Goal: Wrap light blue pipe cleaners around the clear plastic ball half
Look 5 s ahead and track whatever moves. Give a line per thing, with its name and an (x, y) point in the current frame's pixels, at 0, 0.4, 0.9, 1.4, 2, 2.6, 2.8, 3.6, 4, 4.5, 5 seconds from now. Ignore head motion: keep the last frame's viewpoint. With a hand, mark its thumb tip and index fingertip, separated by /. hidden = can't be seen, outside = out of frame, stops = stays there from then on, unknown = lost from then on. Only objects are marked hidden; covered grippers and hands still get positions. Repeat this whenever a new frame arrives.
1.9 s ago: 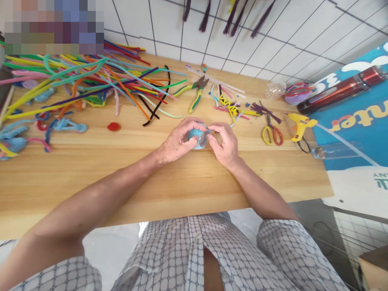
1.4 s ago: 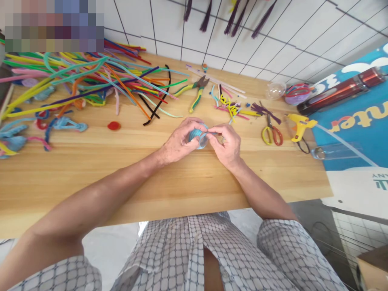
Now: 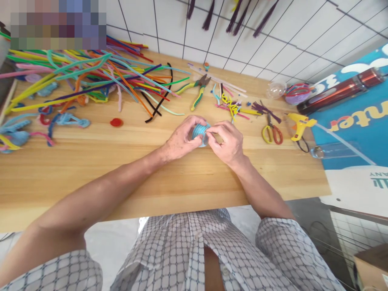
left hand: (206, 138)/(206, 127) (206, 139)/(206, 128) (207, 140)/(206, 128) (206, 140)/(206, 128) (205, 137)/(205, 128) (207, 138)/(204, 128) (206, 137)/(203, 127) (206, 135)/(202, 126) (205, 136)/(202, 126) (202, 132)/(202, 127) (202, 131)/(202, 124)
right hand: (208, 132)/(205, 133) (210, 131)/(207, 131) (210, 130)/(209, 131) (209, 132)/(206, 131) (210, 134)/(204, 131) (207, 137)/(202, 132) (205, 139)/(201, 131) (204, 141)/(200, 130) stops

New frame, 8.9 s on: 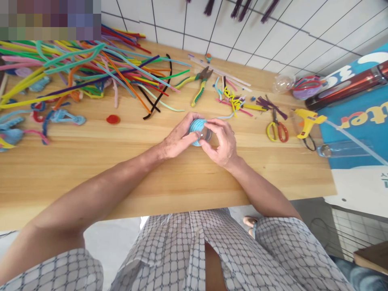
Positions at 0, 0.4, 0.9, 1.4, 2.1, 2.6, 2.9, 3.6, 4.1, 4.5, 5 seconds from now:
left hand: (200, 135)/(203, 121) (203, 127)/(203, 122) (205, 128)/(203, 122) stops

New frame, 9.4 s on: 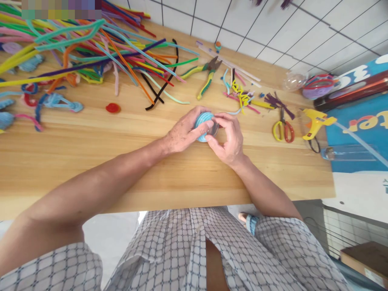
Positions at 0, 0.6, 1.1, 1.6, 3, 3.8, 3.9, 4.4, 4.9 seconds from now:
left hand: (214, 124)/(211, 115) (215, 124)/(212, 116) (215, 123)/(211, 116) (214, 124)/(211, 116) (214, 124)/(211, 115) (210, 123)/(211, 116) (209, 124)/(210, 116) (207, 119)/(211, 113) (209, 123)/(213, 110)

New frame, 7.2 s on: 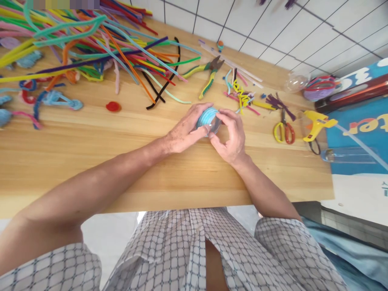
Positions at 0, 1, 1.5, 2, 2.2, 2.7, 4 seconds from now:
curly yellow pipe cleaner scraps: (242, 95) (242, 95) (242, 95) (242, 95) (228, 100) (233, 71) (240, 75)
left hand: (211, 130)/(214, 105) (210, 124)/(213, 107) (208, 119)/(213, 100) (211, 122)/(217, 105) (206, 119)/(210, 102) (205, 120)/(209, 105) (207, 124)/(208, 108)
right hand: (210, 134)/(215, 114) (214, 133)/(225, 106) (275, 78)/(266, 74) (231, 95)/(241, 73) (231, 103)/(230, 96) (234, 81)/(229, 79) (223, 112)/(222, 107)

